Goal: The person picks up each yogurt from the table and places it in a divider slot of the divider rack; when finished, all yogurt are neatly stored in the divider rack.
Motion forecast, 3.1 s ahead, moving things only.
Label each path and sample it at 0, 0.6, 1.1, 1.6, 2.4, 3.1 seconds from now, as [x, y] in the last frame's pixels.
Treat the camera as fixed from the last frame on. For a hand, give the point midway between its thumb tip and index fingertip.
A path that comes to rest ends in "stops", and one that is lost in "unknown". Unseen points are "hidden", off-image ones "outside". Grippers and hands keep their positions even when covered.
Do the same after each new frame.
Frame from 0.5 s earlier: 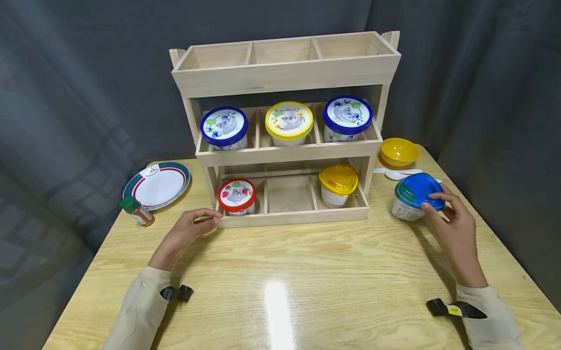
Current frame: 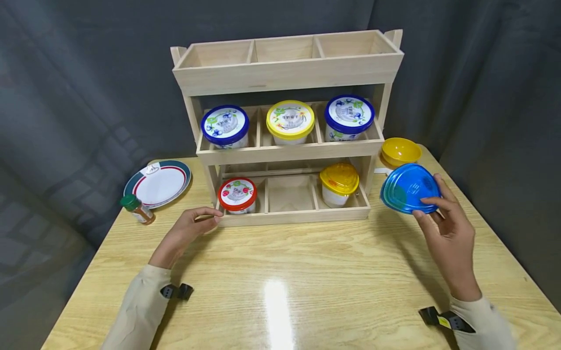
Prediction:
yogurt cup with translucent blue lid: [410, 190] [361, 208] [322, 197] [307, 186] [289, 191] [290, 192]
right hand: [429, 206] [381, 230] [339, 215] [321, 196] [300, 193] [323, 195]

